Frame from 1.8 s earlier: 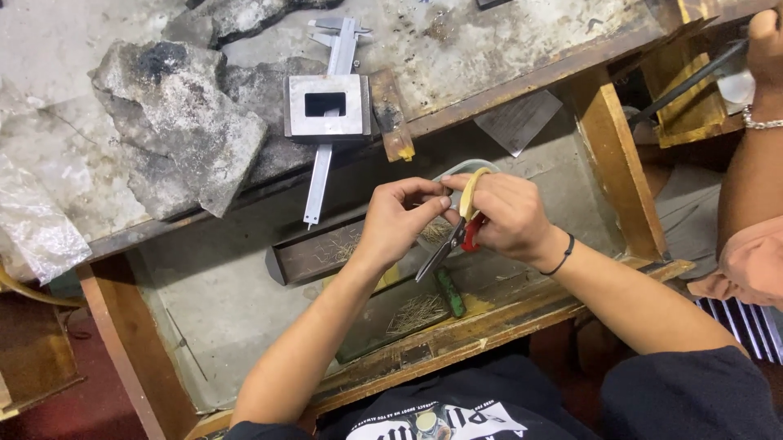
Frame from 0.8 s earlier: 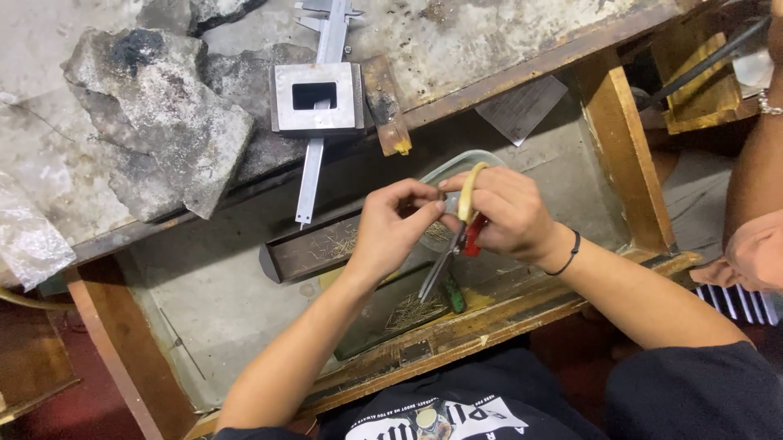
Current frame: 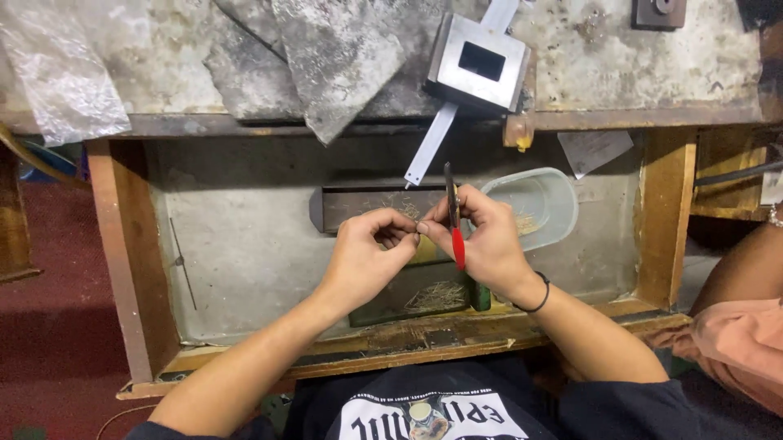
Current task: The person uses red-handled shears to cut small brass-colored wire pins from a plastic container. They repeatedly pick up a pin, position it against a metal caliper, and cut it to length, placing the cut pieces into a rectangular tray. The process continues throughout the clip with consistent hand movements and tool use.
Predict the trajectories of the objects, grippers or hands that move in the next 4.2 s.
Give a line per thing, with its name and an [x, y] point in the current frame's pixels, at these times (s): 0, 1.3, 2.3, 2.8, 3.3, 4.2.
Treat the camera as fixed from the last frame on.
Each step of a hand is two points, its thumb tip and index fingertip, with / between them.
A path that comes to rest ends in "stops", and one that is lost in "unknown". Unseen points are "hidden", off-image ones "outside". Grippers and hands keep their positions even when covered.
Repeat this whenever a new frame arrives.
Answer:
shears with red and yellow handles: [454, 218] [495, 198] [509, 201] [490, 216] [477, 232] [470, 224]
small bunch of brass wire pins: [417, 229] [418, 209] [404, 200] stops
left hand: [415, 239]/[420, 233] [408, 211]/[401, 218] [406, 206]/[399, 212] stops
right hand: [423, 226]/[435, 220] [455, 215]/[470, 208] [490, 214]/[507, 198] [480, 240]/[494, 222] [475, 261]/[488, 243] [467, 252]/[480, 237]

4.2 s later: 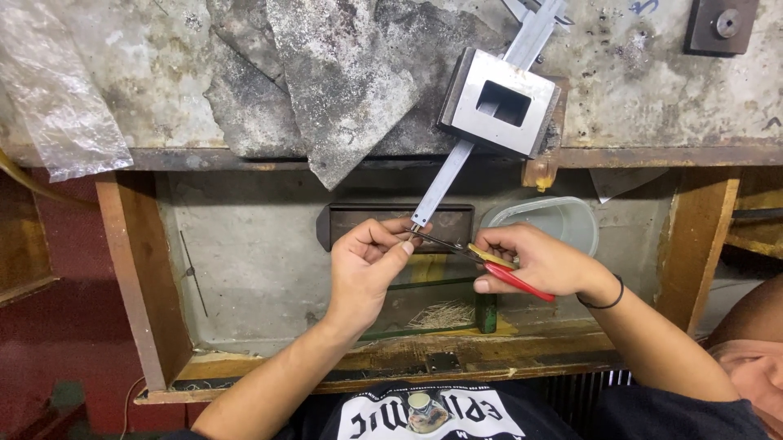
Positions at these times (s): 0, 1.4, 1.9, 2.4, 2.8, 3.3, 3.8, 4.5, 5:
shears with red and yellow handles: [481, 258] [452, 297] [448, 299] [445, 298] [443, 296] [444, 290] [450, 287] [512, 294] [534, 265]
small bunch of brass wire pins: [411, 237] [400, 270] [398, 271] [401, 274] [400, 274] [396, 262] [392, 263] hidden hidden
left hand: [413, 245]/[403, 248] [401, 278]/[389, 284] [399, 277]/[388, 283] [403, 281]/[392, 285] [403, 278]/[392, 285] [398, 269]/[387, 273] [395, 270]/[387, 273] [421, 313]/[418, 310] [443, 329]/[444, 315]
right hand: [474, 288]/[490, 271] [450, 319]/[472, 321] [444, 323]/[463, 324] [436, 323]/[458, 319] [440, 322]/[463, 322] [434, 308]/[457, 314] [436, 304]/[461, 313] [506, 326]/[547, 314] [523, 275]/[571, 276]

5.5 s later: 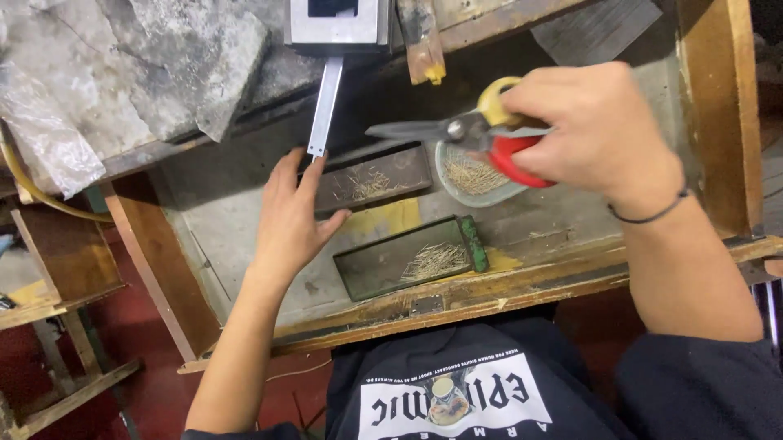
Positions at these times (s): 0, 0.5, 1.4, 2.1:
shears with red and yellow handles: [475, 130] [542, 74] [529, 73] [539, 68]
left hand: [344, 210]/[321, 157] [455, 192]/[450, 189] [482, 162]/[488, 171] [498, 161]/[496, 159]
right hand: [506, 132]/[524, 129] [512, 91]/[591, 93] [513, 86]/[587, 87] [567, 90]/[559, 71]

